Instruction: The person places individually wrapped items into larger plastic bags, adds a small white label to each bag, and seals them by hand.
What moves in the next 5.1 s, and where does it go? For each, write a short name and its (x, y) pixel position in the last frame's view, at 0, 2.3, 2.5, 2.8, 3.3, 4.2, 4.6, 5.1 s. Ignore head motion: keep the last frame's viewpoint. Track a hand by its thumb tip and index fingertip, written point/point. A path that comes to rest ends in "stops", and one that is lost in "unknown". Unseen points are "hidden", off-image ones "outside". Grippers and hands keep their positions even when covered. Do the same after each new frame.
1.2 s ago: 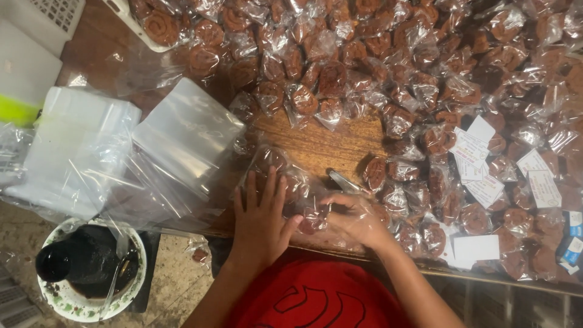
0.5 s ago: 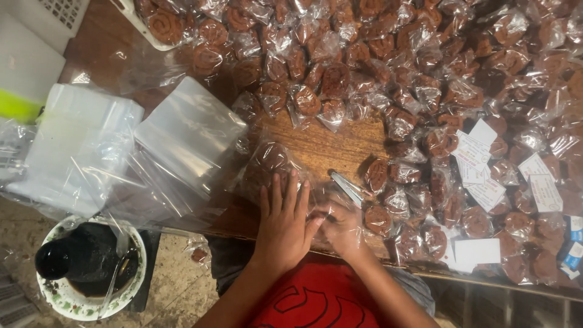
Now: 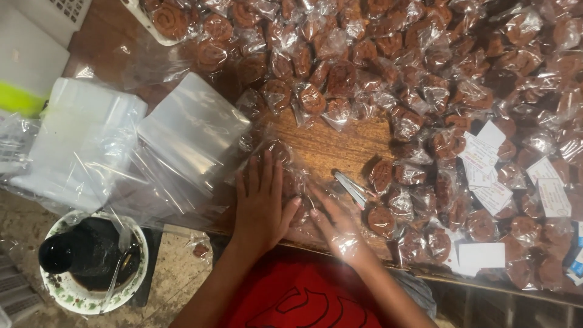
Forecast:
clear plastic bag of wrapped cake rolls: (293, 196) (294, 196) (294, 196) (294, 196) (294, 196) (302, 188) (293, 190) (286, 185)
handful of wrapped cake roll slices: hidden hidden outside outside (362, 117) (367, 119) stops
left hand: (301, 200)/(279, 162) (258, 203)/(236, 182) (258, 199)/(235, 175) (257, 198)/(234, 173) (269, 133)/(269, 117) (308, 126)/(298, 116) (338, 170)/(336, 163) (332, 205)/(343, 189)
right hand: (312, 210)/(308, 190) (310, 0)/outside outside outside (365, 113)/(367, 104) (358, 139)/(373, 126) (354, 158)/(360, 147) (375, 161)/(388, 142)

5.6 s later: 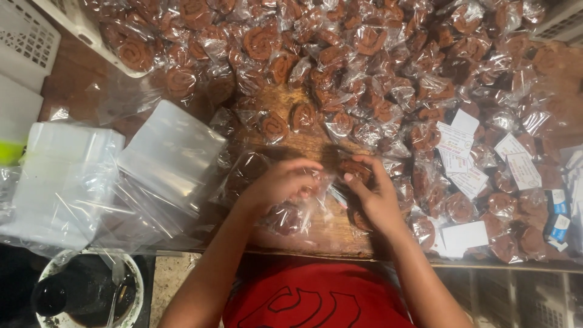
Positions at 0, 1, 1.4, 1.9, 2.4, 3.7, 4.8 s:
clear plastic bag of wrapped cake rolls: (273, 193) (268, 195) (279, 191) (280, 190) (285, 189) (294, 190) (290, 190)
wrapped chocolate cake roll slice: (355, 171) (366, 202) (340, 210) hidden hidden hidden hidden
left hand: (314, 182)/(320, 169) (299, 241)/(316, 191) (313, 232)/(333, 180) (325, 233)/(343, 179) (314, 209)/(309, 169) (327, 207)/(325, 166) (320, 214)/(313, 169)
right hand: (348, 175)/(355, 156) (360, 206)/(358, 197) (322, 228)/(329, 213) (326, 209)/(321, 196) (319, 189)/(328, 190) (337, 190)/(329, 185) (322, 191)/(319, 176)

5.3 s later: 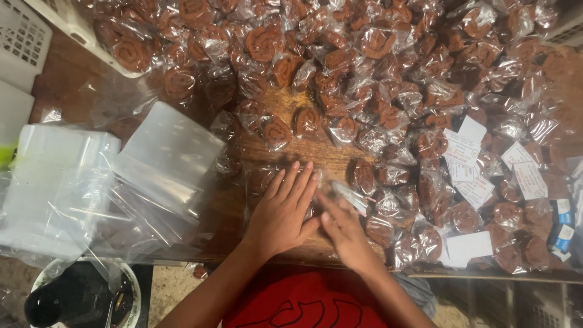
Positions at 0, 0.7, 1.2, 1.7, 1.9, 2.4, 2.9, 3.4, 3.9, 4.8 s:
small white printed label: hidden hidden hidden hidden hidden hidden (473, 160) (425, 187) (344, 194) (333, 196)
left hand: (321, 218)/(316, 176) (324, 217)/(312, 173) (328, 231)/(317, 177) (319, 231)/(318, 177) (319, 232)/(318, 178) (320, 227)/(316, 175) (324, 225)/(316, 173) (322, 226)/(315, 173) (321, 224)/(315, 173) (306, 217)/(273, 163)
right hand: (323, 212)/(315, 191) (372, 197)/(367, 200) (327, 222)/(334, 205) (335, 214)/(329, 209) (327, 216)/(317, 206) (486, 158)/(489, 167) (486, 156)/(500, 154) (454, 192)/(448, 188) (352, 204)/(360, 187) (339, 188)/(351, 195)

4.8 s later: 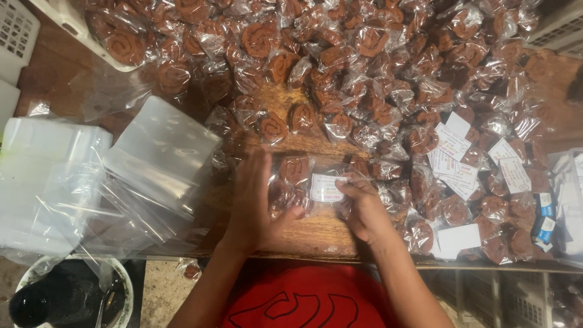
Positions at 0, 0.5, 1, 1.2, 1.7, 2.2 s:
clear plastic bag of wrapped cake rolls: (291, 186) (290, 184) (291, 183) (293, 183) (299, 187) (325, 192)
small white printed label: (328, 188) (320, 193) (302, 183) (299, 192) (297, 201) (327, 215)
left hand: (302, 208)/(268, 154) (290, 205)/(259, 158) (276, 205)/(255, 157) (276, 206)/(261, 160) (294, 212)/(266, 172) (315, 216)/(316, 178)
right hand: (333, 179)/(345, 186) (322, 179)/(332, 179) (319, 186)/(328, 175) (310, 186)/(314, 179) (333, 187)/(330, 189) (407, 197)/(435, 169)

